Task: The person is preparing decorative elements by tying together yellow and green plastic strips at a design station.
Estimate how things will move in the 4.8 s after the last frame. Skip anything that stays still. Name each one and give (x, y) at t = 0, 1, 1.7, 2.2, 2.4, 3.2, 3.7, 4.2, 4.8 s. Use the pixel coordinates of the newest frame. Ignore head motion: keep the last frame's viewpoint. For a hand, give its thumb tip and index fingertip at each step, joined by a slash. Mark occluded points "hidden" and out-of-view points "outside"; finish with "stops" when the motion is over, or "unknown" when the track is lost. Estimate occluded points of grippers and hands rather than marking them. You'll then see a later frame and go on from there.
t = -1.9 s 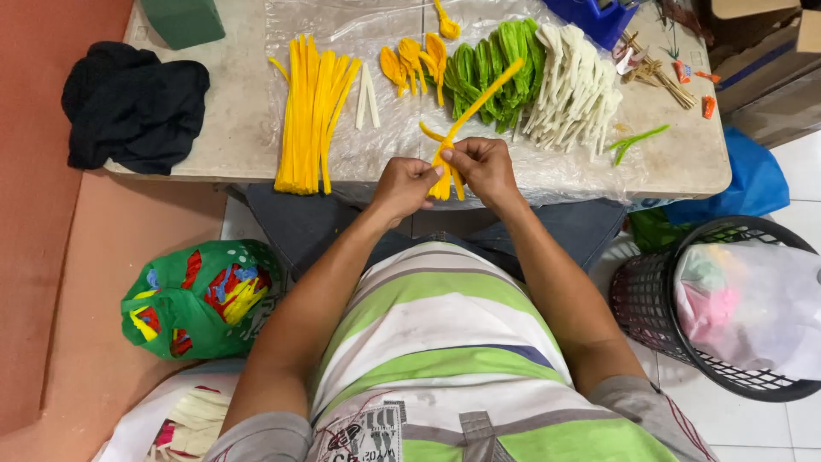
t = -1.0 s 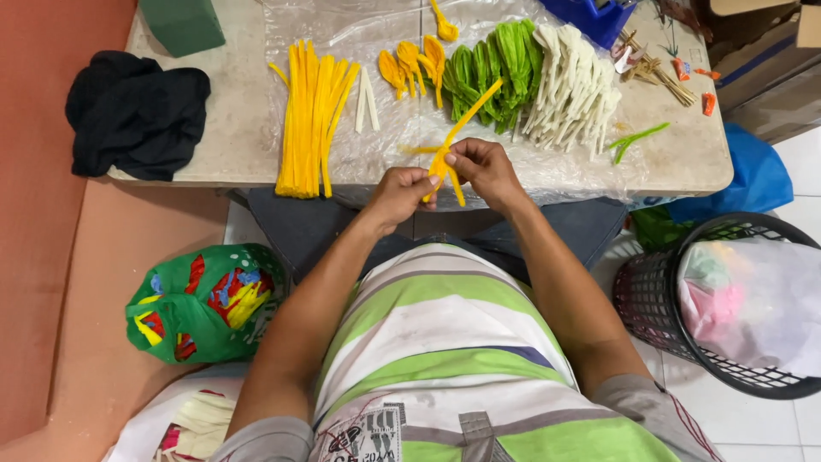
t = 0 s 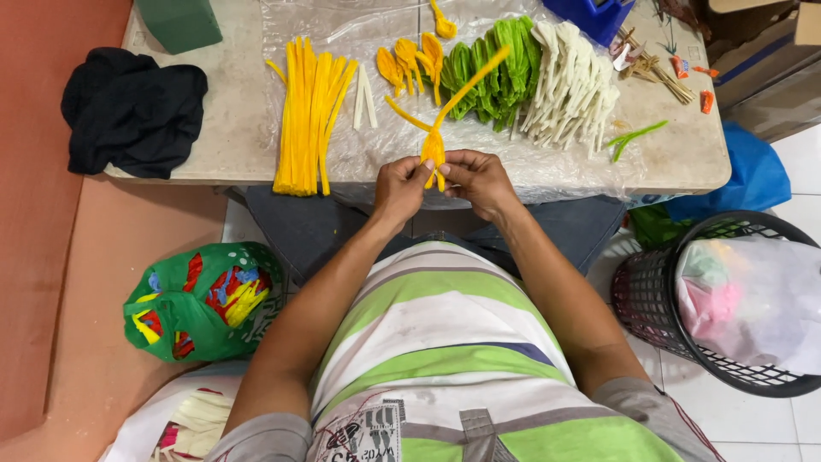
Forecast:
yellow pipe cleaner petal bundle: (434, 148) (426, 145) (435, 141) (426, 141) (428, 139) (440, 167) (438, 183) (437, 176) (436, 173)
left hand: (429, 161)/(433, 167) (431, 152)/(436, 163) (446, 154)/(448, 162) (434, 149)/(438, 154) (437, 151)/(441, 156) (437, 154)/(438, 147) (426, 171)/(433, 171) (431, 164)/(432, 168) (438, 160)/(438, 152)
right hand: (438, 166)/(438, 160) (434, 167)/(435, 169) (438, 169)/(436, 170) (436, 167)/(426, 179) (438, 166)/(429, 182) (450, 157)/(446, 166) (439, 170)/(437, 175) (439, 160)/(436, 167) (444, 154)/(445, 161)

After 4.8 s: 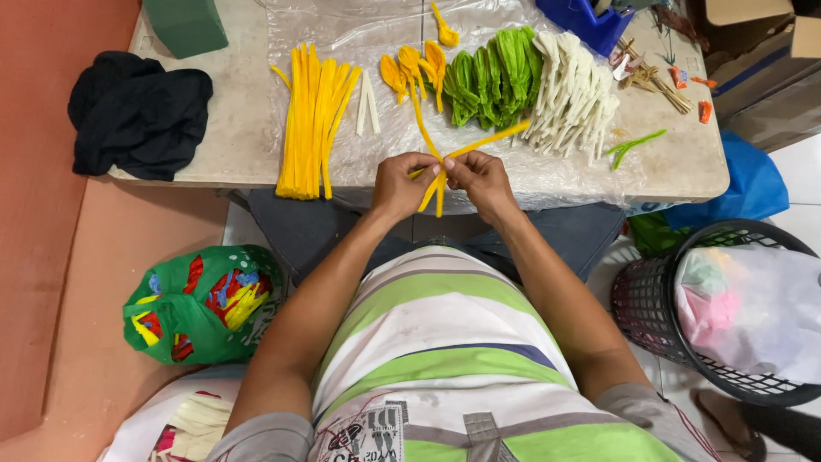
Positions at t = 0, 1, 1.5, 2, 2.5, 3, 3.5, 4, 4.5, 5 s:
yellow pipe cleaner petal bundle: (437, 178) (443, 178) (451, 172) (449, 174) (447, 175) (446, 172) (447, 174) (442, 172) (435, 155) (426, 152)
left hand: (439, 166)/(439, 158) (441, 164)/(440, 155) (441, 181)/(442, 176) (443, 189)/(440, 180) (449, 193)/(445, 192) (444, 188)/(441, 185) (445, 188)/(443, 188) (442, 189)/(442, 188) (441, 174)/(442, 177) (435, 167)/(433, 170)

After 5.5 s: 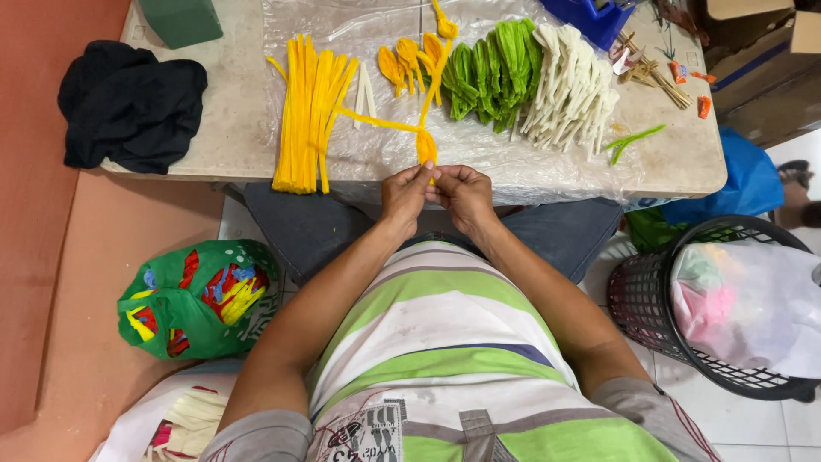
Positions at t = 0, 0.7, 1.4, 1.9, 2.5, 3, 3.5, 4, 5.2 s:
yellow pipe cleaner petal bundle: (426, 148) (436, 162) (431, 139) (426, 133) (416, 134) (412, 132) (419, 129) (417, 133) (432, 132)
left hand: (437, 158)/(438, 165) (433, 176)/(436, 186) (435, 155)/(441, 161) (425, 147)/(430, 154) (420, 146)/(427, 156) (419, 142)/(427, 151) (427, 143)/(435, 148) (424, 140)/(423, 160) (408, 129)/(413, 120)
right hand: (433, 171)/(435, 171) (437, 148)/(443, 143) (447, 139)/(443, 138) (434, 151)/(437, 149) (421, 161)/(424, 159) (422, 156)/(414, 168) (428, 157)/(423, 168) (422, 157)/(422, 171) (438, 153)/(432, 166)

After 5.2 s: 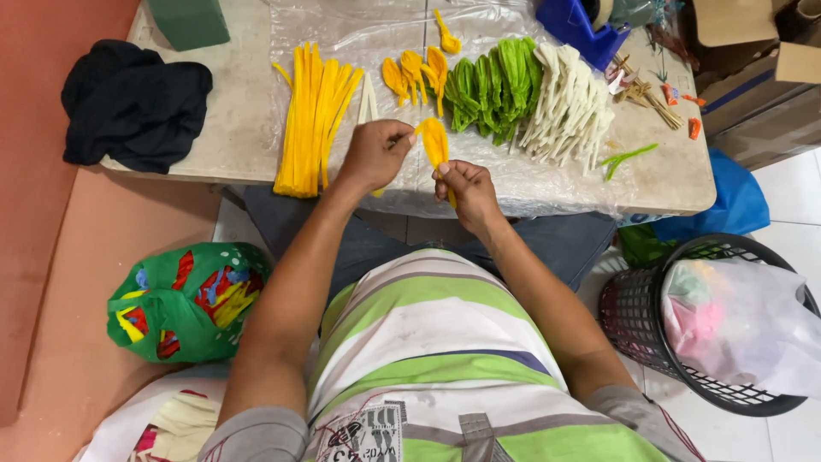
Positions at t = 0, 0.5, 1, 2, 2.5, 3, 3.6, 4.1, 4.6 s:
yellow pipe cleaner petal bundle: (435, 142) (432, 141) (433, 141) (426, 158) (422, 164) (418, 164) (417, 167) (425, 168) (437, 184)
left hand: (411, 138)/(417, 131) (426, 153)/(427, 147) (430, 160)/(428, 144) (415, 131)/(422, 145) (413, 132)/(417, 150) (412, 130)/(414, 146) (412, 137)/(414, 151) (413, 151)/(407, 133) (444, 187)/(445, 177)
right hand: (440, 163)/(434, 176) (436, 162)/(428, 171) (440, 161)/(434, 175) (435, 171)/(433, 188) (430, 178)/(428, 197) (425, 181)/(426, 198) (426, 180)/(424, 197) (434, 179)/(438, 196) (444, 185)/(461, 202)

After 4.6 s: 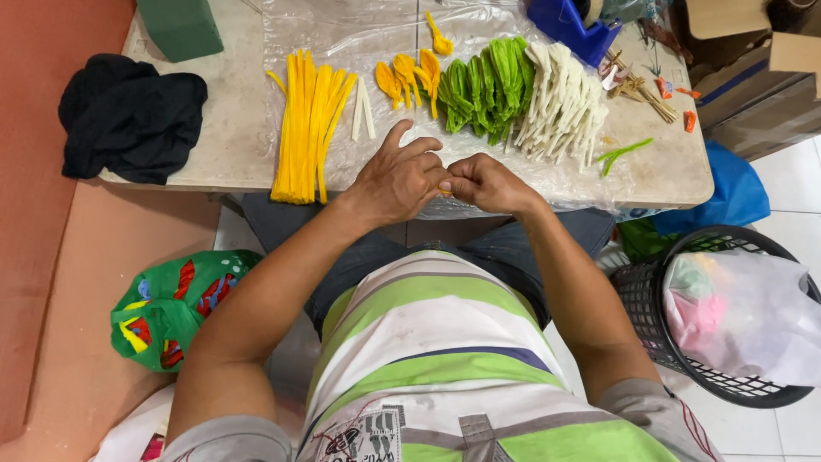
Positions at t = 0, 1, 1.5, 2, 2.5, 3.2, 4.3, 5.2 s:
yellow pipe cleaner petal bundle: (434, 185) (420, 142) (425, 162) (437, 190) (424, 161) (432, 175) (444, 182) (438, 164)
left hand: (441, 187)/(441, 177) (414, 142)/(417, 141) (437, 163)/(436, 159) (445, 196)/(450, 192) (431, 162)/(426, 157) (432, 178)/(434, 169) (442, 179)/(442, 175) (436, 173)/(439, 175)
right hand: (440, 185)/(458, 202) (441, 170)/(439, 165) (438, 167)/(442, 182) (454, 182)/(452, 185) (432, 166)/(433, 167) (436, 175)/(440, 174) (447, 179)/(450, 185) (452, 170)/(442, 176)

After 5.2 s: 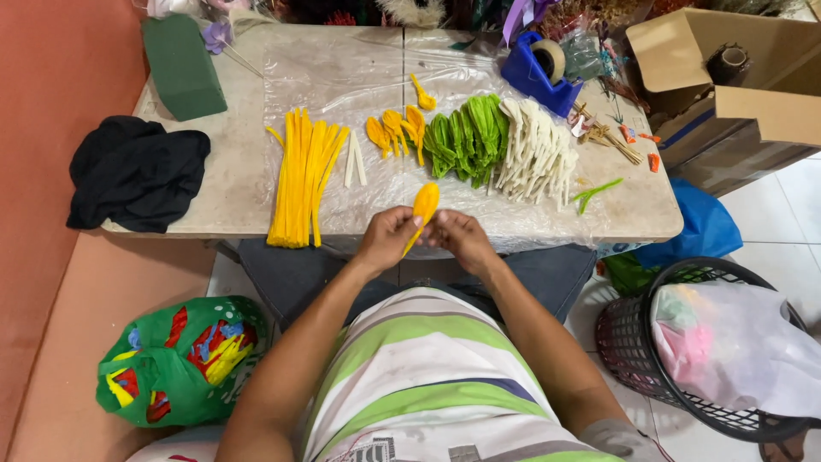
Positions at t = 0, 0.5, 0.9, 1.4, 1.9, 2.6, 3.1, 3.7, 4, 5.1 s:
yellow pipe cleaner petal bundle: (423, 208) (423, 228) (422, 227) (422, 228) (425, 233) (429, 227) (424, 221) (425, 227) stops
left hand: (421, 217)/(424, 218) (415, 216)/(422, 221) (427, 224)/(424, 225) (418, 222)/(421, 228) (429, 236)/(424, 233) (424, 221)/(420, 218) (416, 193)/(417, 202) (424, 196)/(427, 206) (427, 196)/(425, 204) (420, 227)/(423, 202)
right hand: (436, 213)/(428, 219) (431, 211)/(428, 213) (432, 208)/(430, 214) (429, 215)/(429, 219) (435, 207)/(433, 214) (428, 216)/(429, 215) (420, 224)/(422, 229) (438, 209)/(435, 219) (423, 219)/(425, 223) (438, 215)/(438, 227)

